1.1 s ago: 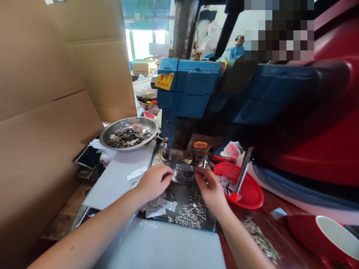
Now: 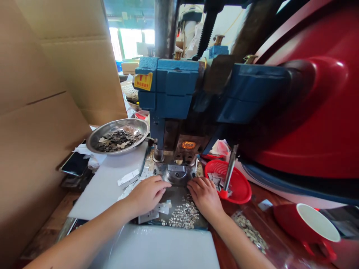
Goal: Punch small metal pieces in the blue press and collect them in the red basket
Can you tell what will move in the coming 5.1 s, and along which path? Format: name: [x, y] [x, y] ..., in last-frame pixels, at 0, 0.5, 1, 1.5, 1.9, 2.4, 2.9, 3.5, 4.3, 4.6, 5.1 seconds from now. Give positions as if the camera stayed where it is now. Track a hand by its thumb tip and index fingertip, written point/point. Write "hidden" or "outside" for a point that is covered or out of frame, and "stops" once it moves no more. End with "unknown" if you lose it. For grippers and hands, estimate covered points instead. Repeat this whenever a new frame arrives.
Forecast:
flat rectangular metal plate: hidden hidden hidden hidden hidden [159, 196] [159, 188] [159, 190] [160, 191] [159, 188] [164, 188]
small metal tab: [169, 185] [169, 168] [175, 165] [174, 166] hidden hidden hidden hidden hidden hidden hidden
left hand: [163, 188]/[171, 187] [166, 168]/[167, 166] [172, 166]/[174, 164] [172, 166]/[174, 163] [158, 196]/[159, 194] [157, 198]/[162, 194] [160, 191]/[162, 183] [158, 192]/[160, 185] [158, 192]/[161, 184] [158, 194]/[161, 181] [165, 194]/[167, 181]
right hand: [190, 186]/[187, 185] [178, 168]/[175, 168] [181, 175]/[178, 169] [176, 173]/[176, 168] [230, 191]/[216, 184] [183, 168]/[185, 167] [195, 192]/[193, 193] [186, 193]/[184, 197] [182, 178]/[181, 178] [183, 172]/[176, 167] [167, 192]/[165, 194]

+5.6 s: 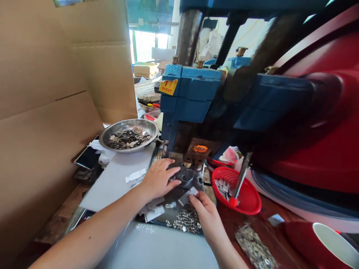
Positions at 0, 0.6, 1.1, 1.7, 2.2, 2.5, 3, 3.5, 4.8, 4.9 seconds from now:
flat rectangular metal plate: [188, 197] [184, 193] [184, 168] [184, 167] [184, 170] stops
left hand: [179, 181]/[180, 169] [182, 189]/[183, 191] [180, 168]/[180, 164] [178, 169]/[180, 163] [173, 207]/[175, 207] [173, 207]/[176, 209] [172, 209]/[176, 206] [175, 198]/[184, 192] [171, 164]/[172, 161] [165, 168]/[167, 166]
right hand: [189, 194]/[187, 193] [183, 198]/[181, 195] [189, 168]/[187, 167] [191, 170]/[190, 167] [201, 186]/[197, 181] [197, 191]/[193, 188] [187, 168]/[185, 170] [187, 181]/[186, 172] [221, 185]/[209, 178] [240, 195]/[219, 184]

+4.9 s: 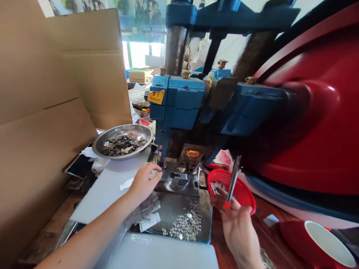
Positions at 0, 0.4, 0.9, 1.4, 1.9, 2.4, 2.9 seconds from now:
flat rectangular metal plate: hidden hidden hidden [146, 181] [146, 179] [154, 176] [173, 176]
left hand: [160, 174]/[162, 171] [149, 213]/[154, 203] [149, 180]/[146, 177] [145, 183]/[143, 180] [144, 180]/[143, 181] [151, 174]/[150, 179] [168, 174]/[170, 170]
right hand: [233, 198]/[213, 188] [215, 186]/[203, 180] unknown

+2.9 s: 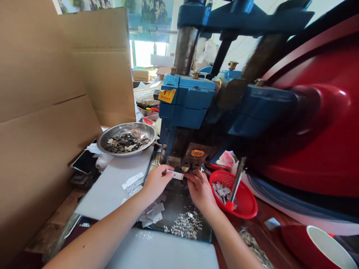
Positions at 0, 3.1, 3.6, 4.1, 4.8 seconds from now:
handful of small metal tabs: hidden [127, 129] [141, 163] [160, 215] [168, 220]
left hand: [172, 173]/[173, 169] [133, 132]/[133, 126] [141, 164]/[142, 154] [164, 215]/[172, 202] [151, 198]/[158, 194]

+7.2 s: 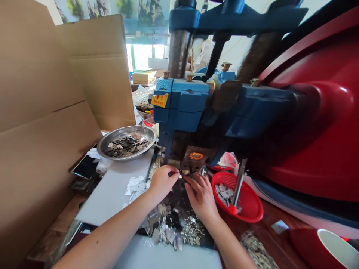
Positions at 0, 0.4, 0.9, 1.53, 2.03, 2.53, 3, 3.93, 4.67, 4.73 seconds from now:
flat rectangular metal plate: [182, 178] [182, 178] [182, 178] [182, 178] [215, 183] hidden hidden hidden hidden hidden
flat rectangular metal plate: hidden hidden hidden hidden hidden [167, 198] [170, 196] [172, 196] [183, 174] [184, 174]
left hand: [178, 173]/[179, 173] [177, 174]/[179, 173] [171, 172]/[172, 168] [144, 183]/[147, 181] [155, 197]/[155, 181] [162, 185]/[161, 197] [162, 187]/[161, 199] [167, 200]/[171, 188] [179, 175]/[184, 170] [180, 175]/[184, 170]
right hand: [188, 184]/[184, 177] [185, 185]/[183, 178] [203, 189]/[199, 184] [209, 189]/[203, 184] [218, 184]/[217, 183] [195, 204]/[193, 207] [186, 179]/[182, 177] [182, 198]/[179, 190] [187, 176]/[186, 174] [187, 176]/[186, 174]

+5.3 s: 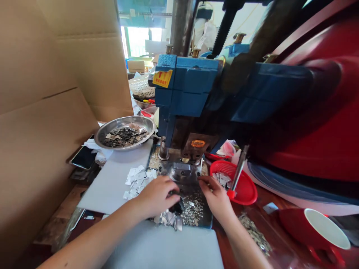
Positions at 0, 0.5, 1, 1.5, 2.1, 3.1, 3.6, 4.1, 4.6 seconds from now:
flat rectangular metal plate: [182, 166] [182, 166] [182, 166] [182, 166] [182, 166] [182, 166] [182, 166] [222, 180] hidden
flat rectangular metal plate: hidden hidden hidden hidden hidden hidden hidden [151, 177] [167, 184]
small metal tab: hidden hidden [175, 195] [173, 179] [180, 163] hidden hidden hidden hidden
left hand: [177, 195]/[178, 190] [170, 207]/[175, 205] [171, 196]/[177, 196] [170, 180]/[172, 178] [177, 162]/[178, 161] [162, 165]/[165, 162] [155, 185]/[158, 178] [156, 188]/[154, 185] [163, 181]/[166, 181]
right hand: [200, 180]/[197, 179] [193, 183]/[190, 177] [194, 186]/[190, 183] [187, 164]/[185, 165] [186, 171]/[183, 163] [226, 185]/[210, 174] [195, 169]/[194, 166] [218, 182]/[218, 178] [189, 196]/[186, 198]

